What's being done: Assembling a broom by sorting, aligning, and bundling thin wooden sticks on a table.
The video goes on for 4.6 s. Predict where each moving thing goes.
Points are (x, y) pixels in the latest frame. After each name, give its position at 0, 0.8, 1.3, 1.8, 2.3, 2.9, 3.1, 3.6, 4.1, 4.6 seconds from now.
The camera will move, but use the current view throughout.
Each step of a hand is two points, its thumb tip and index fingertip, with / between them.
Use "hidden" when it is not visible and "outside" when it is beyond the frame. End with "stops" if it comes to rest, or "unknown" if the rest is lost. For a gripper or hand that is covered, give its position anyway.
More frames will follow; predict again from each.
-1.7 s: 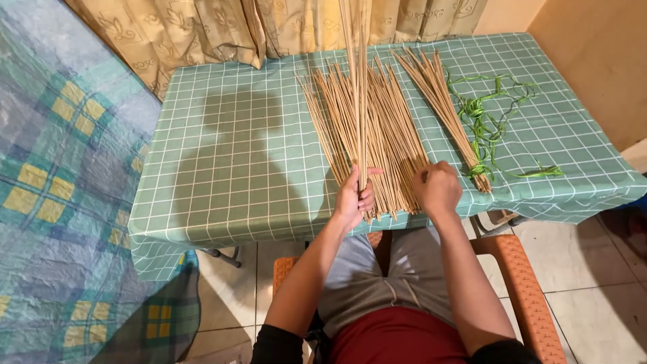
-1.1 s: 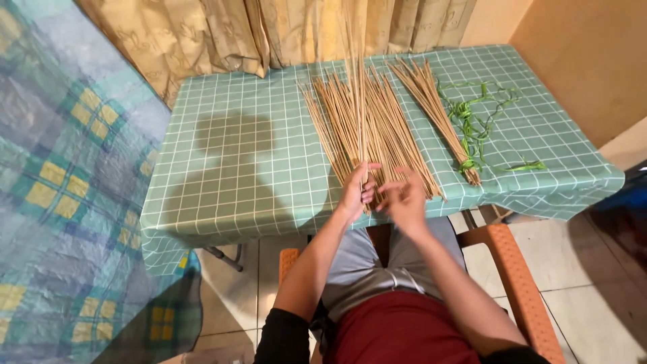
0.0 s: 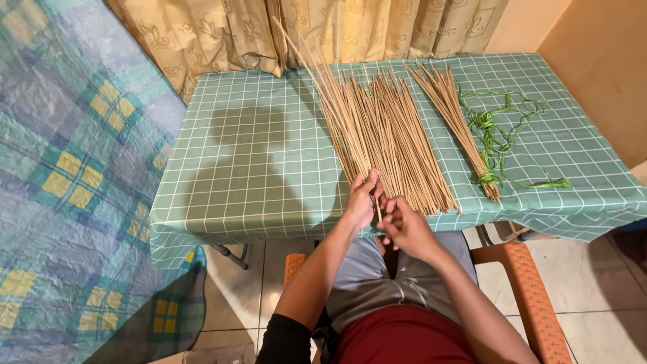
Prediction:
untied bundle of thin wooden sticks: (346, 126) (361, 117) (362, 114) (366, 118) (369, 119) (368, 116) (374, 111) (368, 119) stops
single thin wooden stick: hidden hidden hidden hidden (440, 143) (369, 123) (374, 125) hidden hidden hidden
left hand: (373, 170)/(377, 175) (378, 172)/(384, 176) (379, 173)/(385, 177) (380, 173)/(387, 179) (384, 174)/(387, 180) (381, 170)/(391, 184) (386, 171)/(394, 188) (385, 172)/(388, 192) (383, 172)/(390, 182) (382, 170)/(389, 180)
right hand: (383, 225)/(387, 211) (415, 191)/(414, 175) (412, 191)/(417, 195) (432, 183)/(436, 184) (481, 164)/(474, 155) (386, 215)/(389, 205) (385, 212)/(390, 204) (382, 234)/(391, 221) (381, 230)/(392, 224) (379, 224)/(393, 216)

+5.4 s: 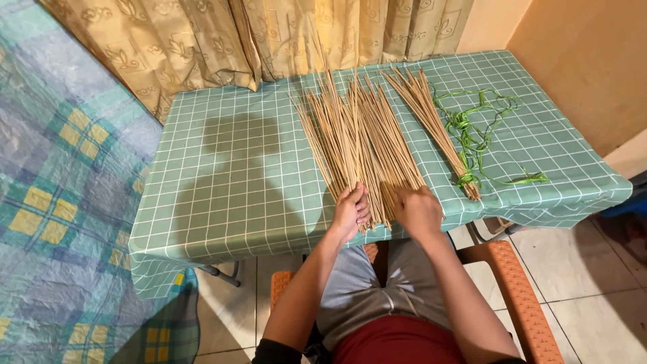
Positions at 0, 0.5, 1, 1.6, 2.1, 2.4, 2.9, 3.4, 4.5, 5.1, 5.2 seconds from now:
single thin wooden stick: hidden hidden (396, 161) (432, 136) (360, 137) hidden hidden hidden hidden hidden hidden
single thin wooden stick: hidden hidden hidden hidden hidden hidden hidden hidden (405, 143) (345, 141) (344, 143)
left hand: (358, 183)/(365, 192) (359, 186)/(366, 193) (341, 182)/(368, 196) (341, 182)/(369, 197) (362, 186)/(366, 195) (360, 183)/(366, 193) (359, 185)/(362, 193) (346, 180)/(361, 196) (349, 181)/(359, 199) (368, 179)/(366, 192) (364, 183)/(362, 193)
right hand: (393, 203)/(395, 199) (410, 203)/(412, 177) (414, 208)/(411, 203) (430, 200)/(431, 195) (363, 229)/(363, 217) (358, 242)/(357, 220) (362, 236)/(361, 206) (374, 207)/(378, 194) (434, 197)/(436, 176) (369, 218)/(367, 203) (364, 222)/(361, 205)

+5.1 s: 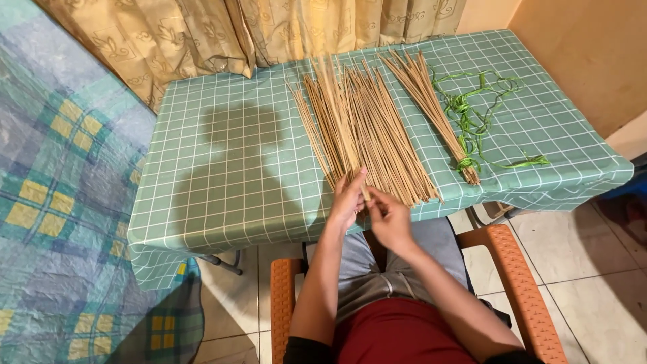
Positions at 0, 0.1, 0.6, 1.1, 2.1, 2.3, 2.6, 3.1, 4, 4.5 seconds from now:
single thin wooden stick: hidden hidden hidden hidden hidden hidden hidden hidden (407, 116) (401, 128)
left hand: (365, 165)/(364, 178) (362, 168)/(360, 179) (358, 166)/(356, 186) (353, 166)/(356, 187) (340, 164)/(357, 178) (334, 164)/(355, 180) (341, 166)/(358, 182) stops
right hand: (367, 204)/(365, 189) (362, 208)/(359, 191) (356, 224)/(358, 192) (415, 200)/(408, 172) (362, 238)/(366, 220) (357, 234)/(366, 223) (355, 226)/(365, 218) (390, 198)/(393, 189) (430, 183)/(434, 161) (410, 193)/(419, 177)

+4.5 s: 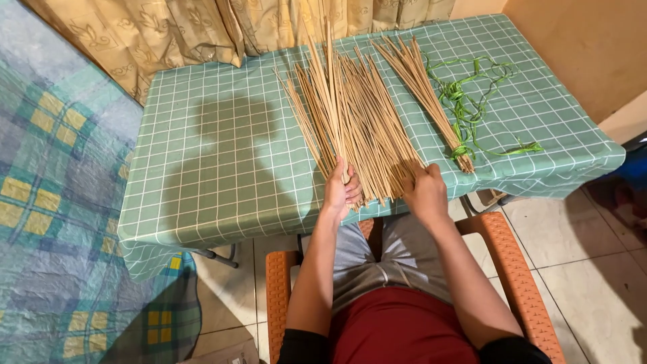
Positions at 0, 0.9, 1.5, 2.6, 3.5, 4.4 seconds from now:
untied bundle of thin wooden sticks: (333, 105) (332, 104) (334, 105) (307, 94) (348, 98) (343, 103)
single thin wooden stick: (394, 116) (375, 143) (408, 101) hidden hidden hidden
left hand: (336, 157)/(352, 174) (335, 157)/(351, 174) (334, 154)/(354, 171) (360, 135)/(363, 161) (352, 161)/(374, 178) (345, 153)/(364, 171)
right hand: (404, 182)/(413, 166) (416, 158)/(418, 156) (404, 167)/(410, 170) (410, 182)/(387, 176) (426, 174)/(429, 178) (442, 162)/(446, 161)

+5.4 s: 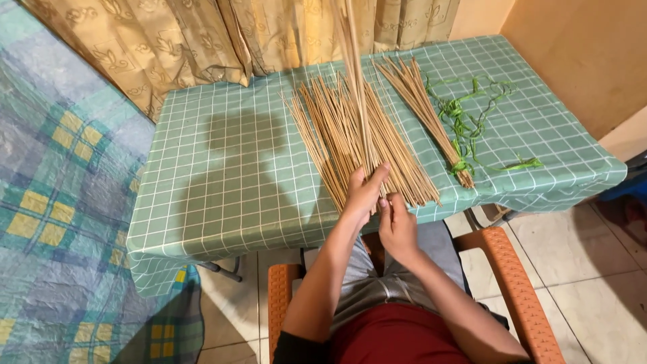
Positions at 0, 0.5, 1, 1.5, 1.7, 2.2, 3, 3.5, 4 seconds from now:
untied bundle of thin wooden sticks: (358, 101) (328, 110) (348, 116) (413, 106) (416, 109) (395, 115) (355, 116) stops
single thin wooden stick: hidden hidden hidden hidden hidden hidden (397, 134) (359, 145) hidden
left hand: (384, 164)/(383, 179) (376, 157)/(372, 163) (383, 163)/(384, 183) (423, 226)/(419, 221) (417, 211)/(417, 203) (375, 178)/(391, 186) (349, 169)/(370, 182) (376, 177)/(364, 185) (379, 182)/(369, 186)
right hand: (384, 203)/(383, 204) (385, 206)/(387, 204) (409, 186)/(412, 178) (399, 154)/(401, 143) (400, 154)/(401, 128) (403, 154)/(401, 141) (420, 172)/(421, 174) (370, 215)/(369, 211) (365, 215)/(367, 212)

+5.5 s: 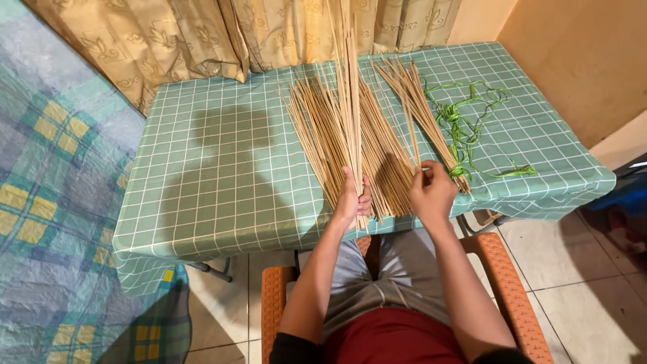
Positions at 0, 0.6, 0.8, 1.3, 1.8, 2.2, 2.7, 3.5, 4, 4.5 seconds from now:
untied bundle of thin wooden sticks: (351, 116) (350, 116) (347, 122) (341, 120) (341, 126) (347, 120) (347, 114) (356, 114) (352, 113) (350, 116)
single thin wooden stick: (410, 121) (353, 131) hidden hidden hidden hidden hidden hidden hidden hidden
single thin wooden stick: hidden hidden hidden hidden hidden hidden hidden (397, 134) (411, 98) (346, 135)
left hand: (341, 169)/(368, 185) (368, 174)/(370, 187) (364, 169)/(367, 194) (346, 167)/(361, 183) (338, 167)/(359, 182) (347, 166)/(364, 182) (346, 166)/(363, 183) (353, 166)/(369, 183) (349, 166)/(367, 181) (372, 174)/(369, 185)
right hand: (417, 172)/(418, 168) (362, 215)/(365, 211) (375, 211)/(377, 214) (363, 242)/(380, 234) (360, 247)/(370, 232) (359, 232)/(367, 224) (404, 171)/(415, 177) (422, 184)/(424, 186) (423, 185)/(414, 180) (368, 223)/(369, 222)

